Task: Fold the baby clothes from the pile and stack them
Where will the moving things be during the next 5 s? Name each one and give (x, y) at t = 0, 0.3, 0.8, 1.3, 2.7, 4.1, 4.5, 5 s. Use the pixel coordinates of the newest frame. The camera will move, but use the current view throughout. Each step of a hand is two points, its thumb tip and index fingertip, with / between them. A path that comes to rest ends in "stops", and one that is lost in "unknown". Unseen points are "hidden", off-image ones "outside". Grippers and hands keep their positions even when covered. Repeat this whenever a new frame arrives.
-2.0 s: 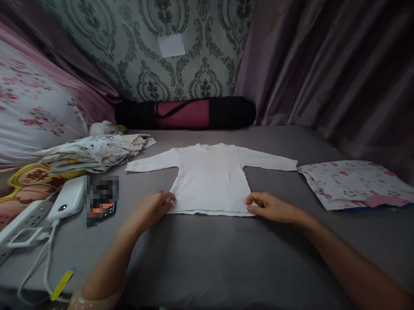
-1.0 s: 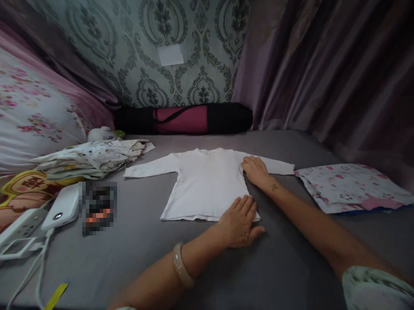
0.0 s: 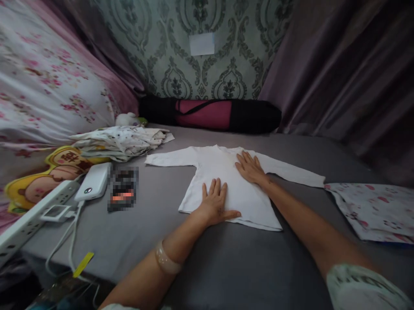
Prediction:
white long-sleeved baby shirt: (229, 185) (229, 185) (229, 185) (229, 185) (229, 185) (226, 183) (230, 181) (236, 180)
left hand: (242, 215)/(226, 184) (241, 217)/(224, 184) (200, 184)/(196, 181) (193, 185)/(189, 188) (217, 171)/(217, 164) (236, 185)/(227, 177) (252, 168)/(253, 161) (264, 171)/(259, 157)
right hand: (237, 164)/(238, 156) (236, 196)/(231, 180) (220, 184)/(215, 181) (202, 180)/(203, 168) (222, 255)/(206, 248) (304, 146)/(301, 147) (307, 137)/(307, 137) (312, 131)/(308, 130)

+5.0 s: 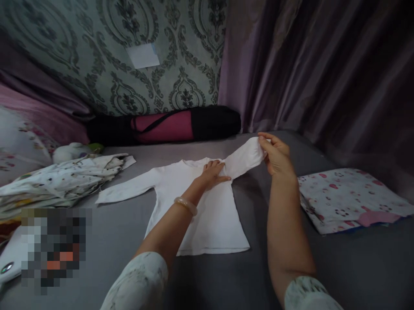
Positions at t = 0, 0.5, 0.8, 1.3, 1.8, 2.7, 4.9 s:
right hand: (259, 137)/(258, 135) (233, 139)/(233, 139) (227, 143)/(226, 140) (219, 149)/(215, 149) (232, 155)/(229, 154) (208, 172)/(213, 162) (166, 186)/(174, 174)

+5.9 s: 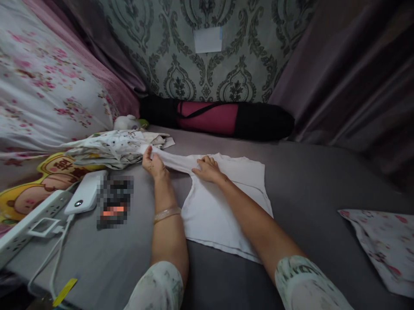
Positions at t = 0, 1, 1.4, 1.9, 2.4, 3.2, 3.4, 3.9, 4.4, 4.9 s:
left hand: (156, 152)/(150, 143) (205, 142)/(208, 133) (226, 156)/(232, 151) (191, 152)/(193, 148) (206, 166)/(211, 156) (226, 165)/(230, 156) (225, 167)/(224, 159) (214, 165)/(205, 158) (213, 160)/(206, 153) (218, 164)/(209, 157)
right hand: (193, 170)/(197, 164) (201, 169)/(200, 163) (242, 157)/(229, 161) (238, 168)/(236, 166) unknown

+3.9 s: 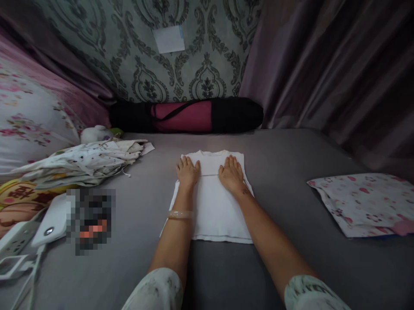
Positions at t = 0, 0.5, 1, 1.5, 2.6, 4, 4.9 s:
left hand: (197, 162)/(187, 157) (194, 158)/(187, 152) (200, 160)/(191, 155) (211, 164)/(203, 156) (189, 159)/(191, 154) (197, 160)/(198, 156) (195, 181)/(193, 168)
right hand: (222, 166)/(228, 158) (225, 160)/(230, 153) (228, 161)/(233, 154) (220, 163)/(223, 155) (196, 163)/(199, 155) (218, 163)/(223, 155) (250, 216)/(243, 201)

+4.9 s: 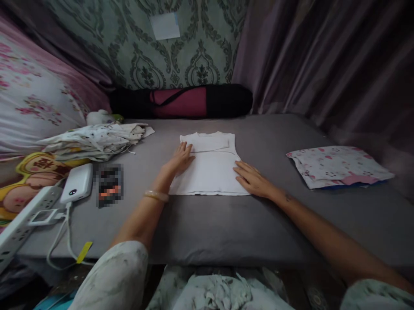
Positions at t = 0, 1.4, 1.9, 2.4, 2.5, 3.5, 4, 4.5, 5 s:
white long-sleeved baby shirt: (208, 163) (208, 163) (208, 158) (209, 152) (209, 151) (209, 145) stops
left hand: (193, 157)/(191, 146) (176, 186)/(181, 187) (176, 168)/(178, 170) (179, 143)/(178, 147) (179, 142)/(178, 146) (182, 135)/(181, 136) (182, 137)/(181, 140) (206, 141)/(206, 136) (206, 142)/(204, 137)
right hand: (238, 178)/(233, 170) (248, 189)/(241, 190) (248, 176)/(244, 178) (239, 151)/(238, 148) (239, 148)/(238, 147) (235, 134)/(237, 138) (236, 136)/(238, 139) (207, 143)/(205, 136) (208, 143)/(209, 137)

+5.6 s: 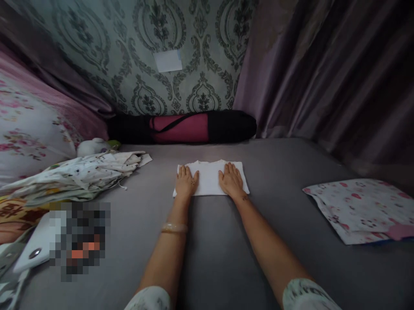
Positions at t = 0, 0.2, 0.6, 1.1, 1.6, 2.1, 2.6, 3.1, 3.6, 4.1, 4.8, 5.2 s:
left hand: (198, 172)/(188, 167) (197, 173)/(188, 167) (187, 173)/(178, 168) (191, 168)/(184, 162) (193, 172)/(185, 168) (200, 175)/(192, 168) (209, 176)/(204, 168) (204, 174)/(203, 167) (190, 172)/(190, 166) unknown
right hand: (221, 172)/(227, 164) (224, 171)/(230, 165) (229, 171)/(236, 164) (226, 167)/(232, 158) (225, 171)/(232, 164) unknown

